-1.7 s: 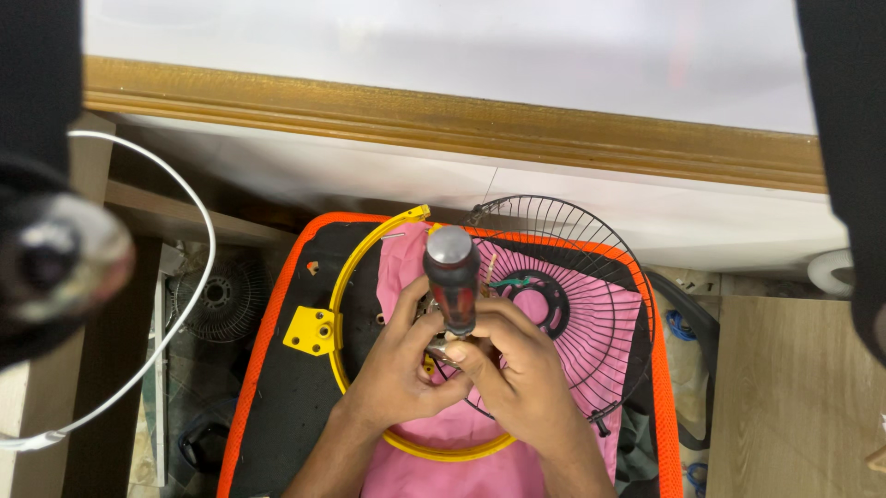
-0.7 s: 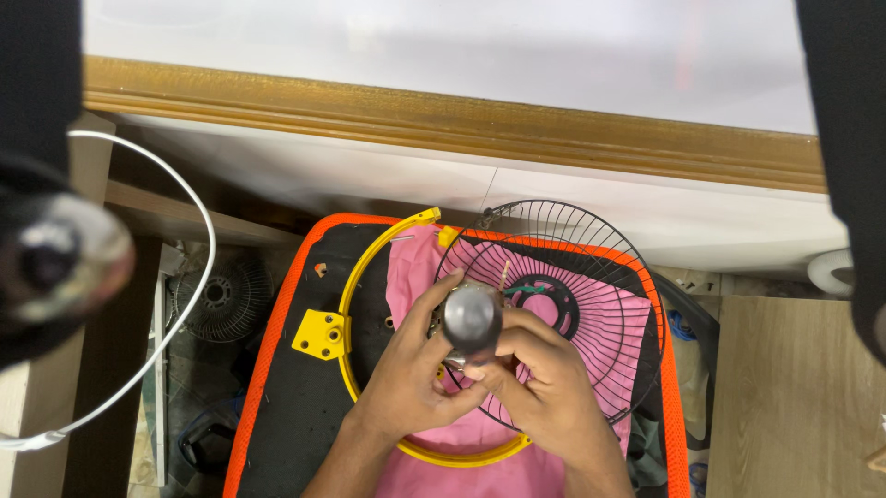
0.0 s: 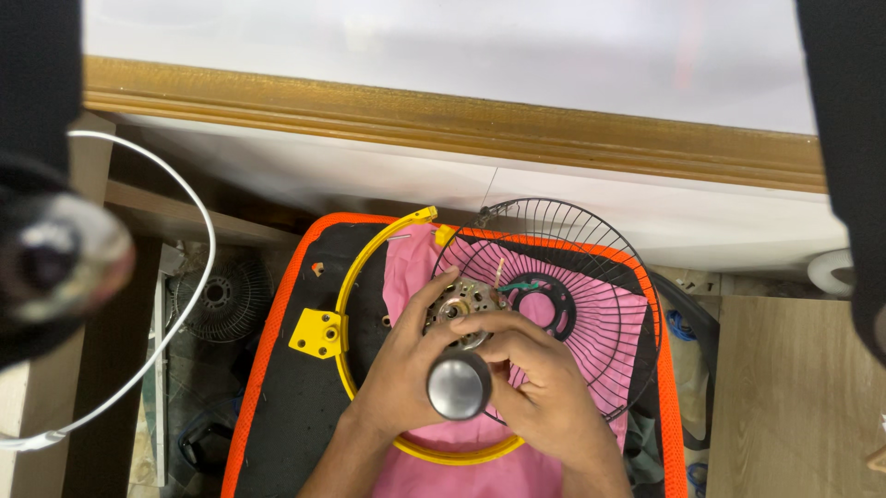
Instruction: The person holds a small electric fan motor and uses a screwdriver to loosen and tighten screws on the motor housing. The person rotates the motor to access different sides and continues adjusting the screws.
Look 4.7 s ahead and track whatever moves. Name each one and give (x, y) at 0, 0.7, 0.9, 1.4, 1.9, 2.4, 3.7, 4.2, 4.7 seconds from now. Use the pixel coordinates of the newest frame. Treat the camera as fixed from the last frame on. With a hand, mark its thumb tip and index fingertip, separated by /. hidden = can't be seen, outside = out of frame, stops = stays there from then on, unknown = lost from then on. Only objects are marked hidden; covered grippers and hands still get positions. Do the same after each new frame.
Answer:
small metal fan motor: (462, 318) (464, 321) (465, 320) (472, 338) (480, 360) (491, 378) (472, 343) (473, 353) (496, 398)
red and black screwdriver: (461, 383) (548, 275) (578, 278) (594, 273) (598, 303) (608, 295) (477, 291) (519, 284) (497, 300)
black wire fan grille: (541, 307) (541, 307) (541, 307) (547, 309) (541, 305) (553, 295) (527, 319) stops
left hand: (484, 388)/(476, 314) (488, 375)/(477, 306) (487, 378)/(475, 315) (493, 388)/(473, 290) (495, 417)/(484, 335) (519, 431)/(485, 382) (498, 402)/(461, 289) (496, 408)/(464, 309) (514, 466)/(489, 378)
right hand: (473, 372)/(471, 356) (495, 339)/(491, 347) (509, 332)/(494, 325) (538, 332)/(527, 320) (541, 358)/(535, 357) (547, 350)/(536, 341) (520, 357)/(506, 354) (536, 344)/(512, 342) (524, 372)/(510, 353)

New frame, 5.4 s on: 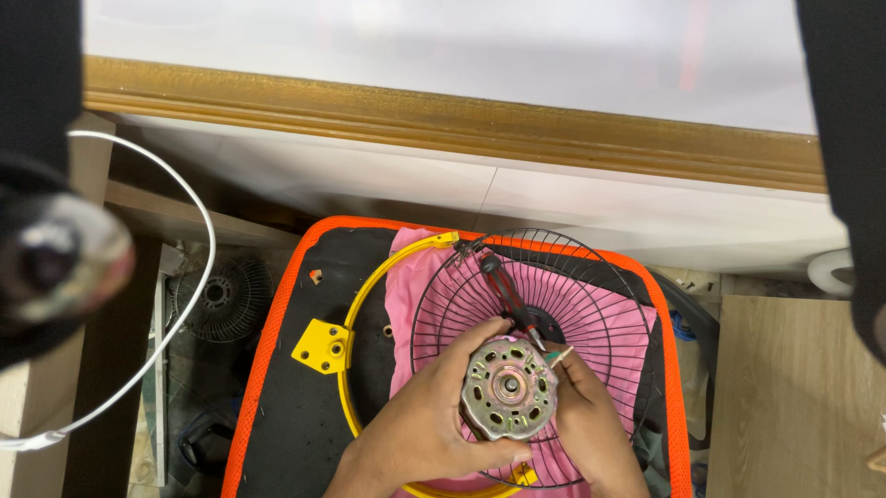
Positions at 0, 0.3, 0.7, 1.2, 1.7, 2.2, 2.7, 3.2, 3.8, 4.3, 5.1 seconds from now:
small metal fan motor: (508, 387) (504, 382) (522, 376) (536, 415) (464, 378) (491, 366) (452, 351) (457, 380) (463, 391) (461, 389) (476, 350)
red and black screwdriver: (514, 303) (524, 296) (531, 294) (538, 294) (508, 292) (521, 281) (505, 398) (525, 373) (510, 307) stops
left hand: (524, 462)/(501, 320) (517, 447)/(501, 325) (554, 431)/(503, 324) (536, 467)/(534, 349) (507, 428)/(447, 335) (489, 400)/(476, 327) (472, 383)/(435, 314) (467, 409)/(440, 337) (494, 445)/(451, 343) (486, 442)/(443, 333) (495, 403)/(464, 305)
right hand: (553, 371)/(529, 349) (551, 362)/(532, 348) (551, 369)/(535, 352) (558, 355)/(539, 342) (528, 350)/(513, 366) (537, 337)/(513, 342) (501, 415)/(511, 414) (501, 414)/(508, 352) (517, 433)/(486, 345) (517, 412)/(482, 341) (519, 366)/(497, 317)

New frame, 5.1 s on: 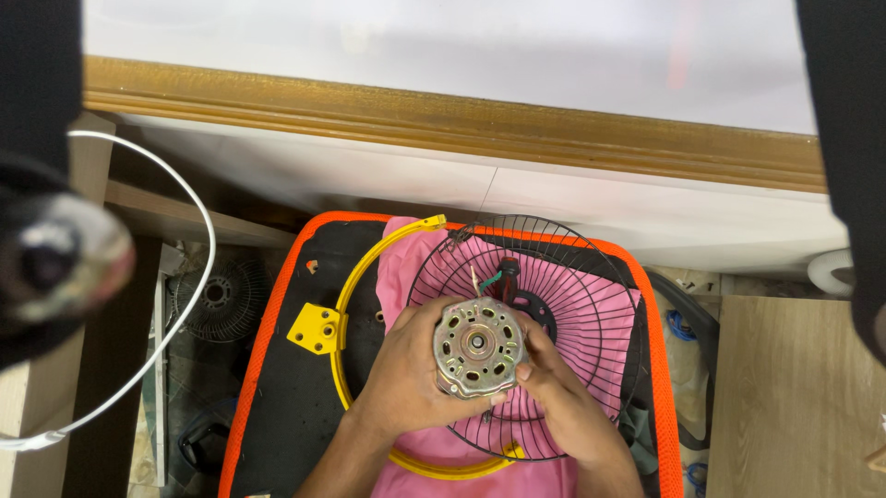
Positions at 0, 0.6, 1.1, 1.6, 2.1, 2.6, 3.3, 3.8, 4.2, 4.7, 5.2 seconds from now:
small metal fan motor: (478, 347) (487, 378) (483, 368) (480, 352) (479, 355) (462, 350) (463, 351) (478, 373) (468, 353) (463, 349) (467, 359)
left hand: (497, 399)/(466, 303) (499, 424)/(475, 324) (502, 421)/(467, 319) (496, 406)/(467, 305) (494, 411)/(465, 306) (483, 403)/(449, 301) (487, 405)/(456, 303) (494, 428)/(468, 321) (486, 405)/(456, 302) (480, 401)/(451, 299) (483, 411)/(455, 309)
right hand: (520, 363)/(499, 316) (524, 399)/(516, 337) (523, 395)/(540, 342) (520, 402)/(523, 380) (523, 413)/(520, 385) (506, 401)/(511, 365) (507, 415)/(506, 381) (525, 420)/(531, 391) (514, 400)/(512, 375) (506, 405)/(504, 380) (510, 406)/(514, 377)

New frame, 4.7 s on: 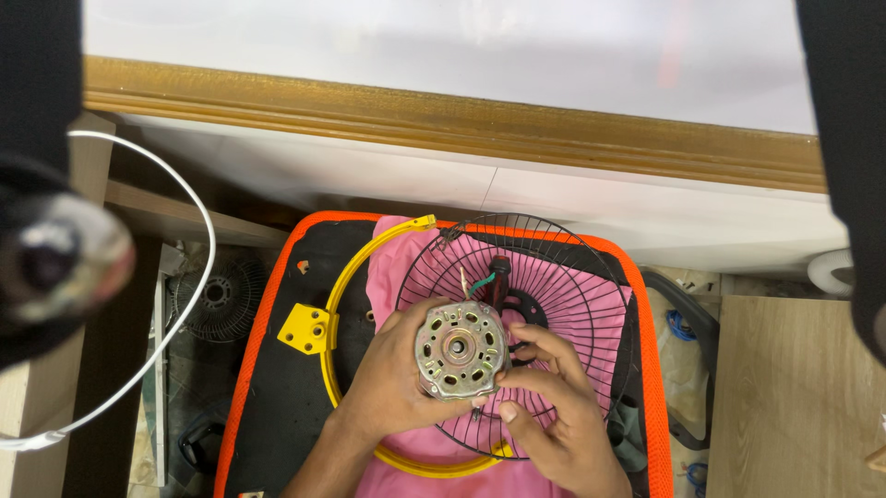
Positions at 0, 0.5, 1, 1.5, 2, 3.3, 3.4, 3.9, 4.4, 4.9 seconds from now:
right hand: (503, 407)/(501, 381) (507, 408)/(511, 379) (498, 408)/(500, 378) (507, 391)/(510, 370) (508, 396)/(506, 385) (515, 396)/(517, 378) (519, 388)/(516, 375) (510, 402)/(511, 390) (506, 410)/(507, 390) (514, 392)/(515, 365)

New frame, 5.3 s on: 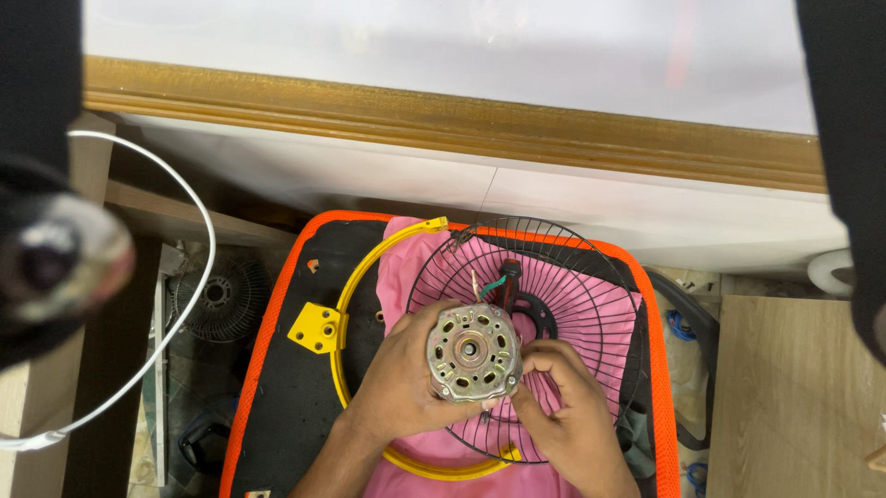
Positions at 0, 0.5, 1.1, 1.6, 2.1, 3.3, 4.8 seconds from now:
small metal fan motor: (473, 351) (473, 351) (477, 357) (481, 361) (481, 358) (504, 393) (528, 387)
small silver screw: hidden hidden hidden hidden (527, 383) (559, 398) (567, 364)
left hand: (488, 405)/(460, 302) (490, 404)/(462, 302) (494, 408)/(466, 309) (494, 411)/(470, 314) (493, 410)/(466, 311) (494, 427)/(491, 333) (483, 420)/(498, 345)
right hand: (514, 387)/(521, 367) (516, 386)/(515, 378) (520, 391)/(513, 384) (526, 387)/(508, 385) (523, 389)/(538, 370) (561, 395)/(567, 387) (579, 346)/(561, 345)

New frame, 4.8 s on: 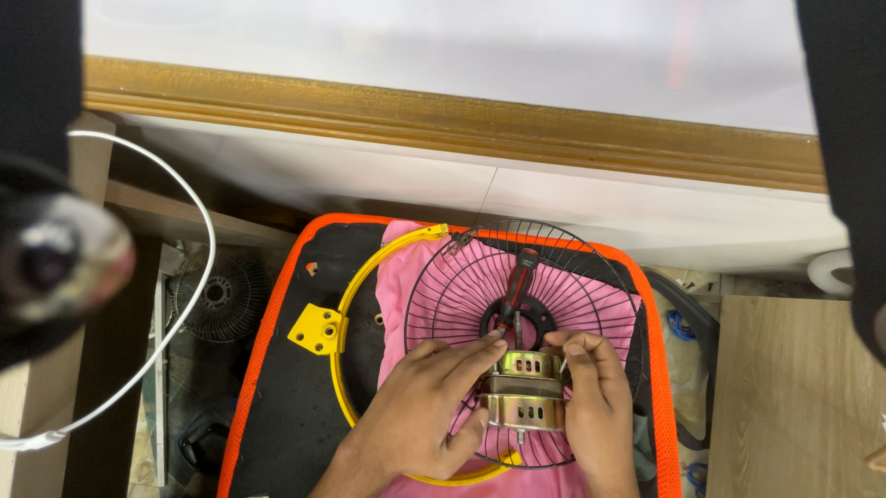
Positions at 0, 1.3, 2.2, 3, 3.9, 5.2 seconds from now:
small metal fan motor: (525, 389) (490, 355) (484, 347) (485, 348) (489, 350) (491, 334)
small silver screw: (563, 365) (562, 375) (539, 377) (528, 373) hidden hidden
left hand: (480, 422)/(494, 347) (486, 418)/(480, 384) (492, 394)/(463, 314) (499, 403)/(474, 323) (502, 408)/(481, 328) (476, 387)/(508, 339)
right hand: (575, 347)/(558, 346) (578, 357)/(556, 353) (551, 357)/(533, 354) (536, 382)/(540, 367) (538, 366)/(532, 342) (523, 379)/(526, 334)

